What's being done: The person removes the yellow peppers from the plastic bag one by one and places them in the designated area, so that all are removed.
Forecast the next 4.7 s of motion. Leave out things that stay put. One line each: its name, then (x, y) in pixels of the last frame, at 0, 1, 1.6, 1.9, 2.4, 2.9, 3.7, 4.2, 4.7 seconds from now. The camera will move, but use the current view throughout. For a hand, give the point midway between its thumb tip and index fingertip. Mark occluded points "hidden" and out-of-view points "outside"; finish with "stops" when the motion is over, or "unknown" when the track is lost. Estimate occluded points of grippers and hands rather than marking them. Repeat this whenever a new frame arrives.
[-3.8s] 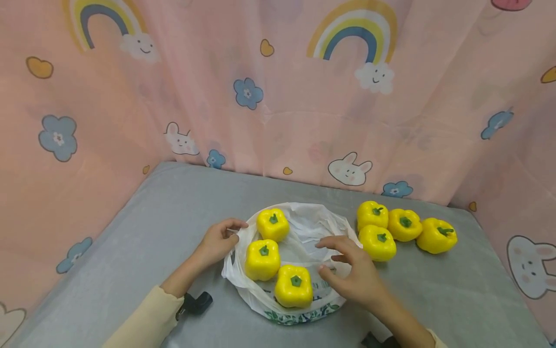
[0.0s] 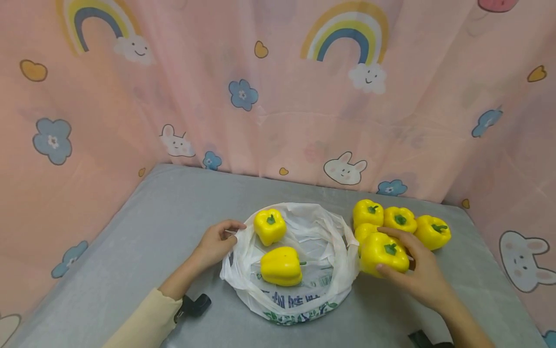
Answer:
yellow bell pepper: (383, 255) (416, 252) (410, 250) (410, 250) (405, 251) stops
right hand: (384, 245) (417, 242) (412, 242) (412, 242) (409, 243) (411, 240) (388, 235) (339, 244) (308, 252)

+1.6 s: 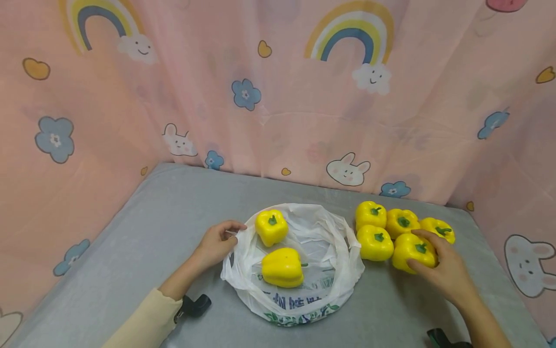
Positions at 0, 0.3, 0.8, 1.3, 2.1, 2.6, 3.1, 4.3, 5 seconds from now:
yellow bell pepper: (282, 268) (282, 268) (282, 268) (282, 268) (282, 268) (282, 268) (282, 268) (290, 260) (351, 234)
right hand: (415, 245) (415, 245) (412, 246) (414, 243) (391, 237) (342, 246) (309, 254) (301, 255) (367, 229)

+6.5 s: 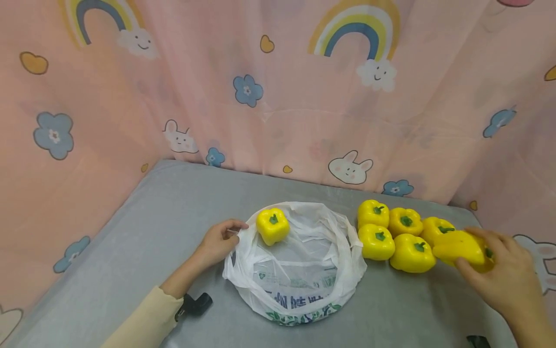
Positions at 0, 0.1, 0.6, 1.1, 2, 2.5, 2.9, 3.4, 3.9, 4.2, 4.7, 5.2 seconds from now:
yellow bell pepper: (463, 250) (465, 252) (453, 259) (446, 260) stops
yellow bell pepper: (273, 225) (273, 225) (273, 225) (273, 225) (273, 225) (273, 225) (273, 225) (273, 225) (272, 225) (273, 225) (283, 225) (322, 234)
right hand: (469, 243) (470, 244) (456, 252) (446, 254) (422, 237) (366, 217) (311, 220) (285, 220) (275, 225) (277, 225) (288, 224) (330, 231)

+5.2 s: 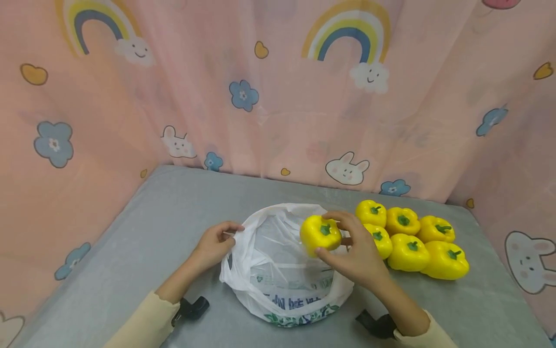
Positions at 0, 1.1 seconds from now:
yellow bell pepper: (320, 235) (378, 270)
right hand: (327, 232) (381, 264)

